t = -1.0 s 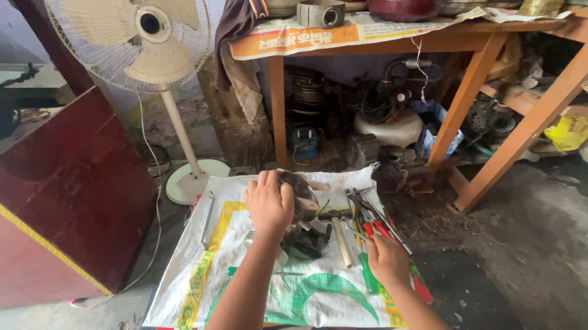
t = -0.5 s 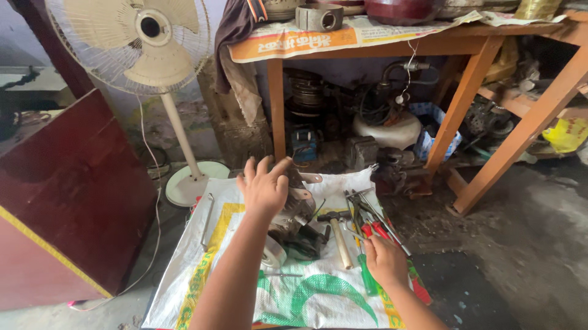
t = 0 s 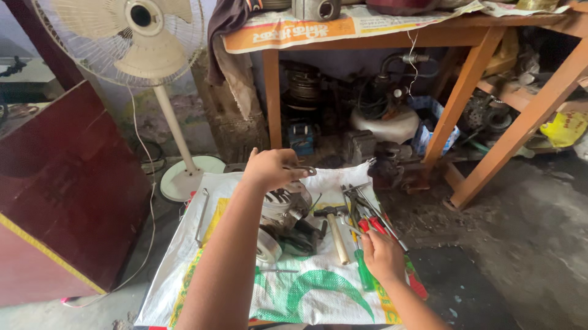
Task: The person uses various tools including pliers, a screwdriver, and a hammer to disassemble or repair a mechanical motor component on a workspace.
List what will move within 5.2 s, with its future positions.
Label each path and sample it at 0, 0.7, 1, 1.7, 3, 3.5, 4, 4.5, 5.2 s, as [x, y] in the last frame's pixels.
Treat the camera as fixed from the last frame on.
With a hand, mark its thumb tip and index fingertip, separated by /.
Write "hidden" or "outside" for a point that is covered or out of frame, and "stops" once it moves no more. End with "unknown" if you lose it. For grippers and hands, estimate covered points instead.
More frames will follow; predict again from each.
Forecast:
silver wrench: [361, 234] [359, 233] [358, 233] [313, 190] [302, 204] [299, 205] [300, 208] [309, 202] [299, 205]
left hand: [304, 177]/[292, 172] [305, 175]/[301, 172] [295, 157]/[297, 160] [292, 157]/[297, 165] [298, 160]/[296, 170] [283, 176]/[287, 166] [280, 173]/[287, 169] [274, 178]/[281, 168] [273, 176]/[279, 167]
right hand: [365, 235]/[367, 236] [362, 236]/[367, 237] [363, 237]/[366, 237] [317, 189]/[321, 199] [296, 217]/[302, 223] [295, 226]/[298, 223] [298, 235]/[302, 229] [323, 228]/[324, 217] [278, 246]/[303, 222]

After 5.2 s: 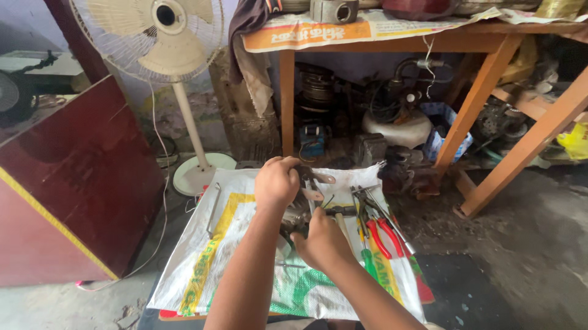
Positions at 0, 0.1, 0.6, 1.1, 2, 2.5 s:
silver wrench: [315, 199] [312, 200] [315, 201] [331, 192] [332, 187] [315, 193]
right hand: [293, 237]/[318, 216] [295, 236]/[317, 218] [301, 238]/[313, 222] [342, 196]/[335, 208] [338, 190]/[352, 209] [317, 203]/[310, 211]

